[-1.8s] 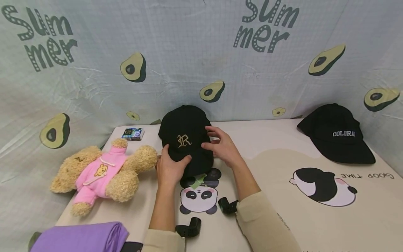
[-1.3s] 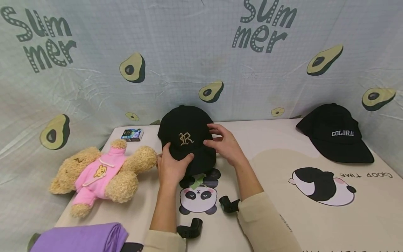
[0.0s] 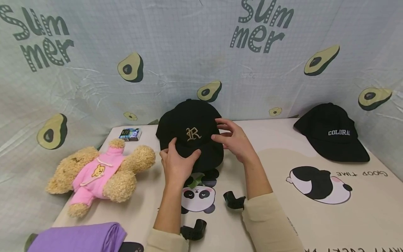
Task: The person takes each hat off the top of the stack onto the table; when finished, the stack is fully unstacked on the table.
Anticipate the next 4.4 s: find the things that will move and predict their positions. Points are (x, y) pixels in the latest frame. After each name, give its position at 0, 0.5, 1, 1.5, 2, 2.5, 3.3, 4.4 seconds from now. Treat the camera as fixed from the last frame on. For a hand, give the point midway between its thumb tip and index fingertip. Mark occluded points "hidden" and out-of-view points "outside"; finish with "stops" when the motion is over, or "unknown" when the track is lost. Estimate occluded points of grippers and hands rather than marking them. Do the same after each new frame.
black cap with gold R: (195, 134) (199, 132) (203, 130) (207, 130) (211, 128) (213, 128) (225, 128) (239, 128)
left hand: (184, 144) (188, 142) (191, 141) (193, 139) (198, 138) (200, 137) (211, 140) (226, 139)
right hand: (211, 128) (216, 126) (220, 125) unknown

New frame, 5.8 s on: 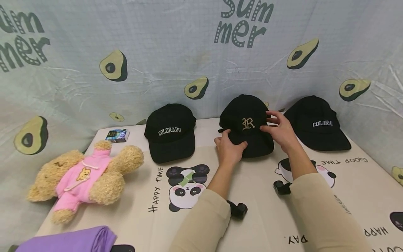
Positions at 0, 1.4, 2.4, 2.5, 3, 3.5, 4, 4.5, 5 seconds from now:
black cap with gold R: (247, 124) (258, 121) (266, 119) (267, 119) (269, 118) (270, 115) (270, 116) (269, 118) (268, 122)
left hand: (236, 135) (247, 132) (255, 132) (256, 132) (261, 134) (262, 132) (260, 133) (257, 132) (247, 127)
right hand: (261, 119) (273, 116) (282, 116) (282, 116) (284, 116) (285, 116) (288, 111) (282, 108) (271, 109)

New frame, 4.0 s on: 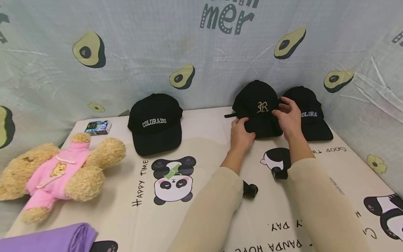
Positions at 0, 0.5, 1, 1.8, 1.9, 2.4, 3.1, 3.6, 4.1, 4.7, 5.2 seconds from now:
left hand: (248, 125) (245, 124) (235, 119) (205, 119) (201, 119) (184, 120) (168, 123) (155, 126) (149, 131) (139, 137) (136, 139)
right hand: (276, 103) (270, 100) (259, 100) (240, 102) (238, 102) (225, 104) (212, 107) (200, 110) (189, 112) (179, 117) (173, 120)

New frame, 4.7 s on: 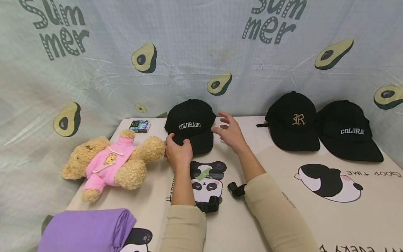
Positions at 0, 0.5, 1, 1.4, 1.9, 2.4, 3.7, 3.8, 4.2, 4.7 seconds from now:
black COLORADO cap: (190, 127) (190, 126) (190, 127) (189, 127) (190, 127) (193, 125) (207, 119) (209, 119) (213, 118) (217, 116)
left hand: (177, 136) (173, 138) (174, 138) (176, 137) (179, 137) (181, 134) (196, 128) (197, 128) (200, 128) (204, 126)
right hand: (213, 120) (208, 123) (205, 123) (205, 123) (205, 124) (209, 121) (224, 116) (225, 116) (230, 114) (234, 111)

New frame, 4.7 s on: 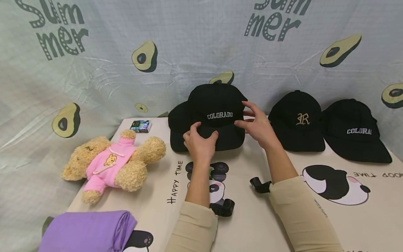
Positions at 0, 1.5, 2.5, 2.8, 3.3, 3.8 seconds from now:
black COLORADO cap: (219, 116) (236, 113) (245, 116) (244, 119) stops
left hand: (206, 126) (222, 129) (232, 137) stops
right hand: (236, 110) (256, 107) (265, 110) (264, 113) stops

